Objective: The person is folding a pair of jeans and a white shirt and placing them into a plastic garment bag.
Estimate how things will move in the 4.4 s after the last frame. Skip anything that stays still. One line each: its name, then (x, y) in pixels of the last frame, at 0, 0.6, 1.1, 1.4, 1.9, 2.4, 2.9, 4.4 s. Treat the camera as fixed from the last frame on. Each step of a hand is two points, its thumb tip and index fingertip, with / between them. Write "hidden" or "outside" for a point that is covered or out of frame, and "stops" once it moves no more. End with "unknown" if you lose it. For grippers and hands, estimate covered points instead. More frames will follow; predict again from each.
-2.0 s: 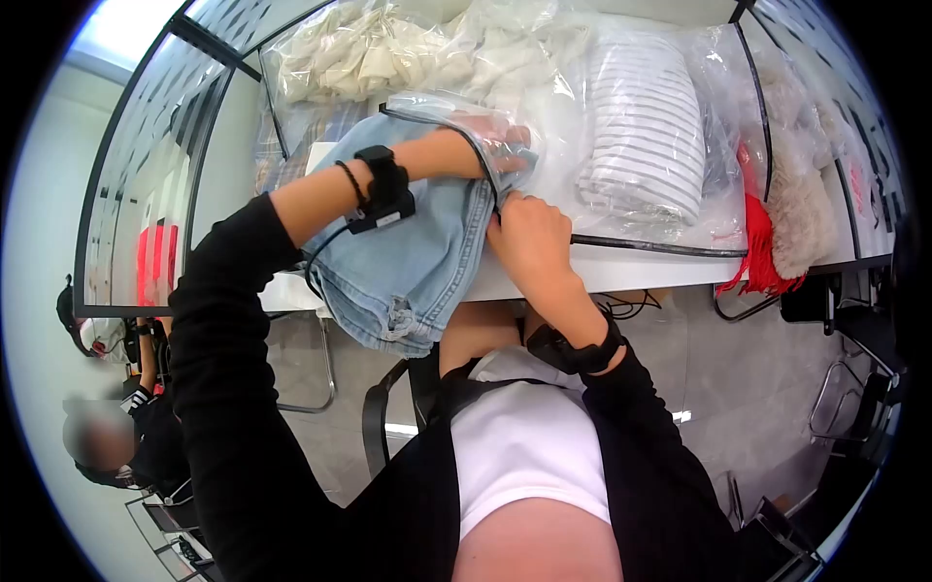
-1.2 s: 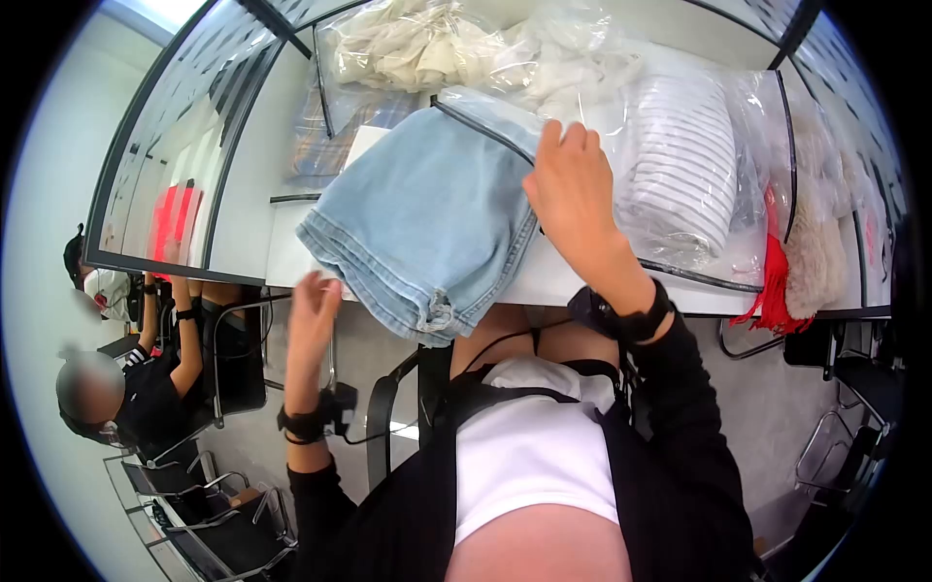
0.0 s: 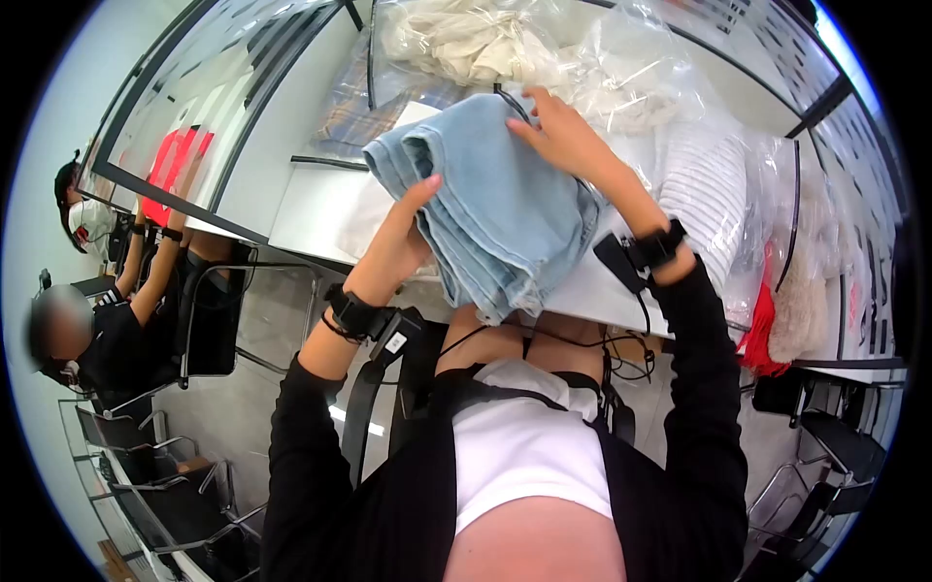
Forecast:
light blue folded jeans: (488, 204) (578, 165) (657, 163) (646, 164) (606, 200) (566, 227) (581, 239) (573, 200)
clear plastic bag with black zipper: (612, 80) (614, 74) (613, 61) (637, 63) (598, 76) (601, 102) (602, 84) (600, 94)
left hand: (431, 172)/(454, 165) (514, 167)/(564, 151) (570, 148)/(552, 143) (577, 124)/(570, 122) (585, 228)/(591, 219) (568, 237)/(574, 227) (540, 165)/(534, 147) (550, 230)/(557, 196)
right hand: (514, 125)/(526, 101) (552, 263)/(601, 180) (673, 209)/(693, 177) (658, 229)/(677, 196) (652, 245)/(649, 208) (601, 252)/(597, 204) (545, 164)/(573, 124) (595, 120)/(603, 73)

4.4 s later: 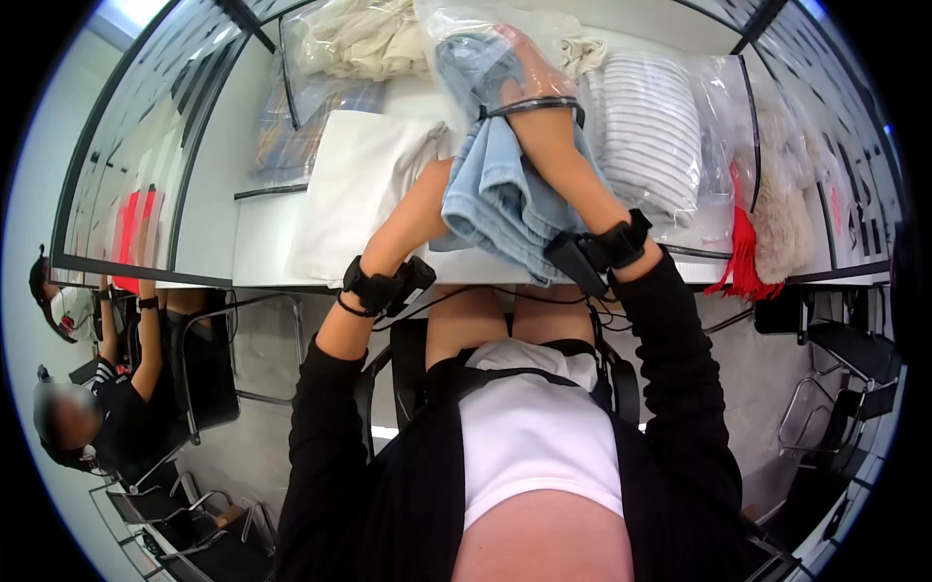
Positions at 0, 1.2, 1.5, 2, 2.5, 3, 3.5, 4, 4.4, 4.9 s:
light blue folded jeans: (502, 167) (495, 175) (451, 169) (447, 181) (452, 187) (459, 176) (458, 181) (469, 176) (473, 175) (484, 167)
clear plastic bag with black zipper: (502, 51) (479, 57) (477, 54) (491, 53) (498, 68) (508, 64) (516, 62) (528, 60) (534, 66) (555, 83)
left hand: (487, 204)/(488, 167) (377, 198)/(417, 176) (435, 233)/(437, 205) (462, 261)/(456, 219) (457, 264)/(454, 229) (468, 258)/(467, 217) (473, 258)/(469, 223) (494, 253)/(492, 211) (495, 254)/(493, 209) unknown
right hand: (508, 80)/(503, 30) (554, 131)/(563, 136) (530, 119)/(541, 132) (555, 125)/(569, 135) (563, 164)/(569, 153) (547, 201)/(550, 183) (572, 193)/(582, 171) (566, 148)/(558, 137) (557, 174)/(550, 160) (545, 225)/(539, 207)

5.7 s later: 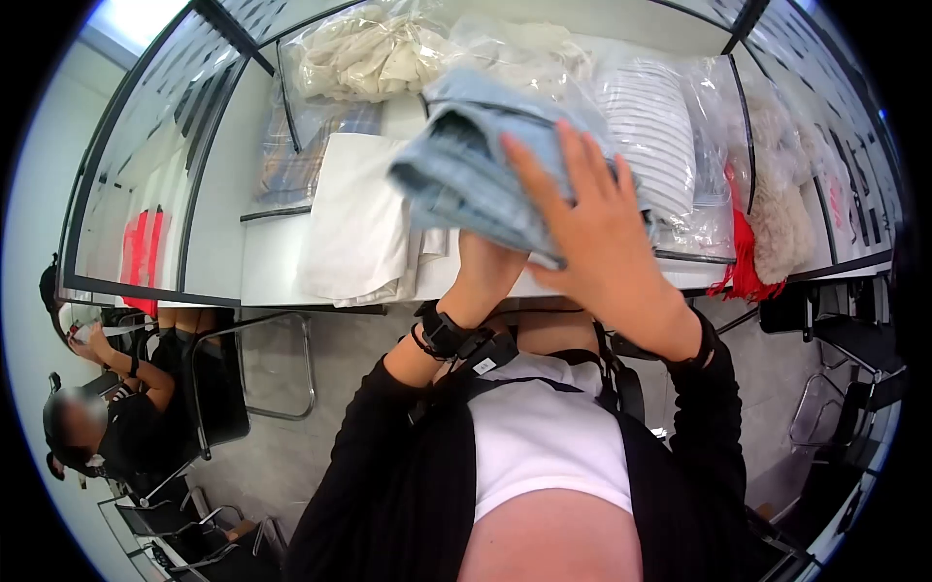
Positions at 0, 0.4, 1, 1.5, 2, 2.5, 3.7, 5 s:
light blue folded jeans: (502, 167) (550, 109) (542, 128) (498, 168) (503, 157) (564, 133) (548, 185) (534, 136)
clear plastic bag with black zipper: (532, 80) (483, 70) (524, 34) (506, 107) (510, 102) (528, 91) (529, 141) (523, 134)
left hand: (486, 179)/(513, 150) (512, 172)/(500, 155) (533, 177)/(529, 135) (508, 218)/(513, 198) (532, 215)/(539, 195) (600, 247)/(590, 225) (482, 252)/(476, 218) (510, 254)/(508, 210)
right hand: (547, 248)/(523, 140) (610, 145)/(608, 100) (597, 155)/(575, 132) (544, 226)/(498, 167) (553, 196)/(500, 144) (610, 152)/(580, 119) (608, 228)/(579, 208) (540, 173)/(525, 161)

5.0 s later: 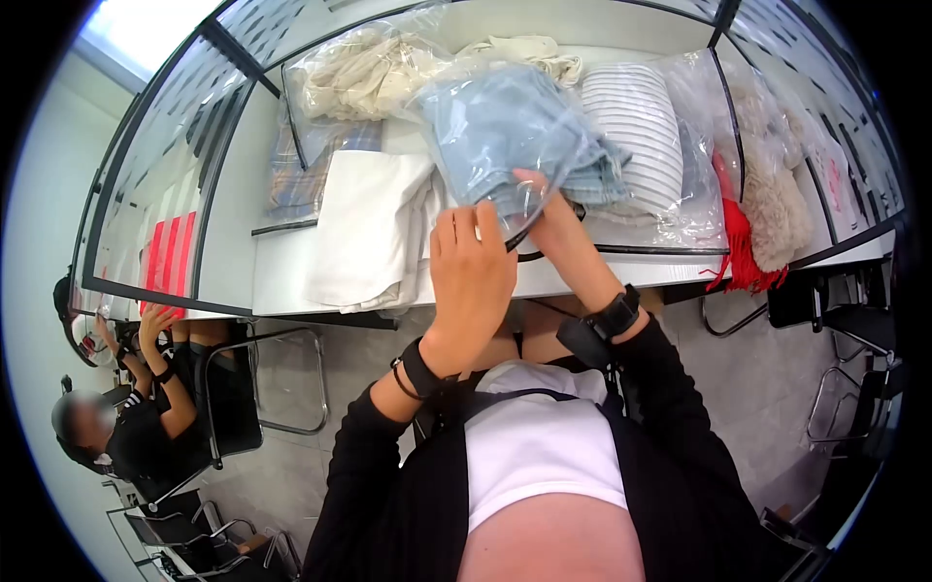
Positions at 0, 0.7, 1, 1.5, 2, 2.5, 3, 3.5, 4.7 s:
light blue folded jeans: (517, 141) (504, 145) (502, 132) (494, 150) (486, 152) (481, 154) (478, 161) (488, 153) (489, 152)
clear plastic bag with black zipper: (502, 138) (509, 151) (518, 141) (520, 161) (506, 158) (495, 153) (494, 170) (506, 173) (504, 172)
left hand: (499, 252)/(493, 209) (575, 154)/(576, 123) (593, 129)/(598, 112) (601, 205)/(611, 186) (576, 204)/(590, 186) (573, 222)/(586, 200) (558, 304)/(571, 267) (506, 259)/(483, 219) (493, 258)/(469, 213)
right hand: (524, 175)/(511, 165) (560, 181)/(552, 169) (543, 181)/(548, 163) (550, 209)/(557, 175) (519, 188)/(523, 141) (527, 199)/(517, 156) (569, 175)/(556, 143) (561, 223)/(569, 183) (549, 210)/(574, 183)

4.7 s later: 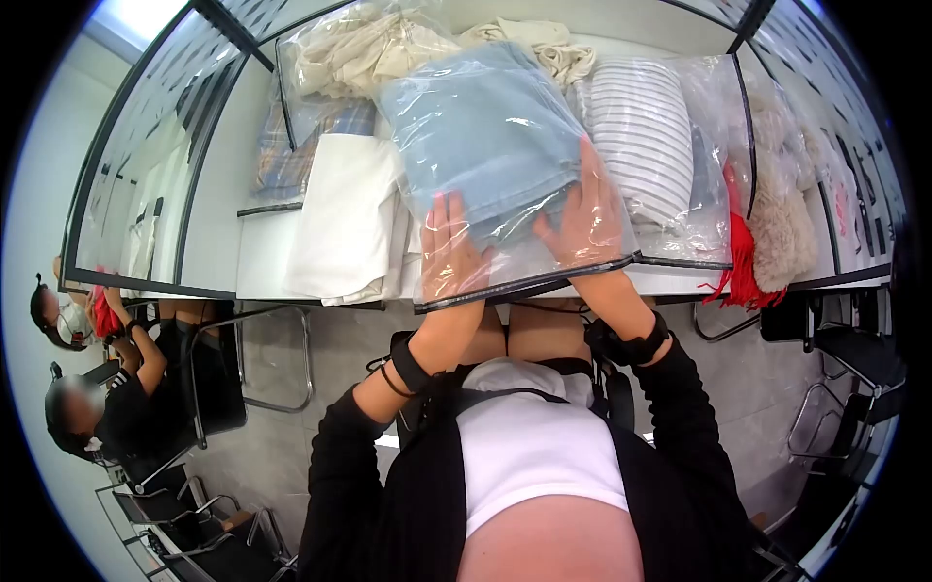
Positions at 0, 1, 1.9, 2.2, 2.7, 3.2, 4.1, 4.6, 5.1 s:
light blue folded jeans: (488, 143) (488, 164) stops
clear plastic bag with black zipper: (502, 172) (493, 177) (496, 181) (501, 181) (500, 184) (498, 187) (486, 194) stops
folded white shirt: (347, 218) (347, 218) (347, 218) (347, 218) (347, 218) (347, 218) (347, 218) (347, 218) (318, 215)
left hand: (485, 256)/(462, 208) (456, 368)/(481, 358) (457, 186)/(447, 132) (423, 164)/(396, 160) (438, 173)/(416, 191) (425, 159)/(408, 171) (414, 297)/(429, 258) (310, 268)/(297, 263) (334, 279)/(276, 256)
right hand: (547, 210)/(577, 184) (618, 266)/(609, 257) (537, 125)/(530, 96) (551, 110)/(562, 110) (531, 129)/(545, 124) (550, 105)/(575, 102) (487, 208)/(461, 162) (480, 207)/(461, 161) (472, 173)/(467, 149)

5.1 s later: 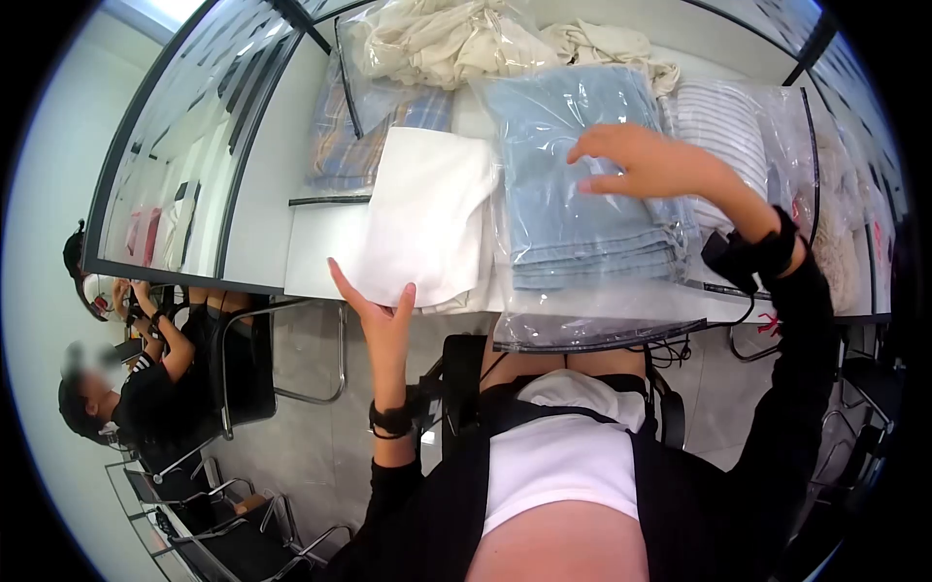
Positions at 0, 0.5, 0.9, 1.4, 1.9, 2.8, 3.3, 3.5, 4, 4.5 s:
clear plastic bag with black zipper: (590, 211) (590, 211) (590, 211) (590, 211) (590, 211) (542, 229) (552, 226) (545, 231) stops
folded white shirt: (427, 221) (390, 223) (387, 225) (350, 286) (403, 345) (438, 481) (495, 429) (468, 440) (485, 437) (514, 449)
left hand: (411, 286)/(344, 256) (408, 288)/(377, 267) (401, 283)/(380, 261) (368, 290)/(376, 268) (356, 331)/(382, 300) (405, 413)/(415, 392) (471, 381)/(479, 372) (442, 391)/(448, 381) (458, 396)/(460, 382) (499, 394)/(491, 385)
right hand: (585, 188)/(573, 160) (440, 174)/(452, 147) (423, 178)/(409, 155) (438, 324)/(420, 301) (637, 337)/(643, 305) (526, 269)/(536, 256) (530, 271)/(540, 258) (527, 289)/(545, 265) (544, 325)/(539, 297) (556, 319)/(560, 304)

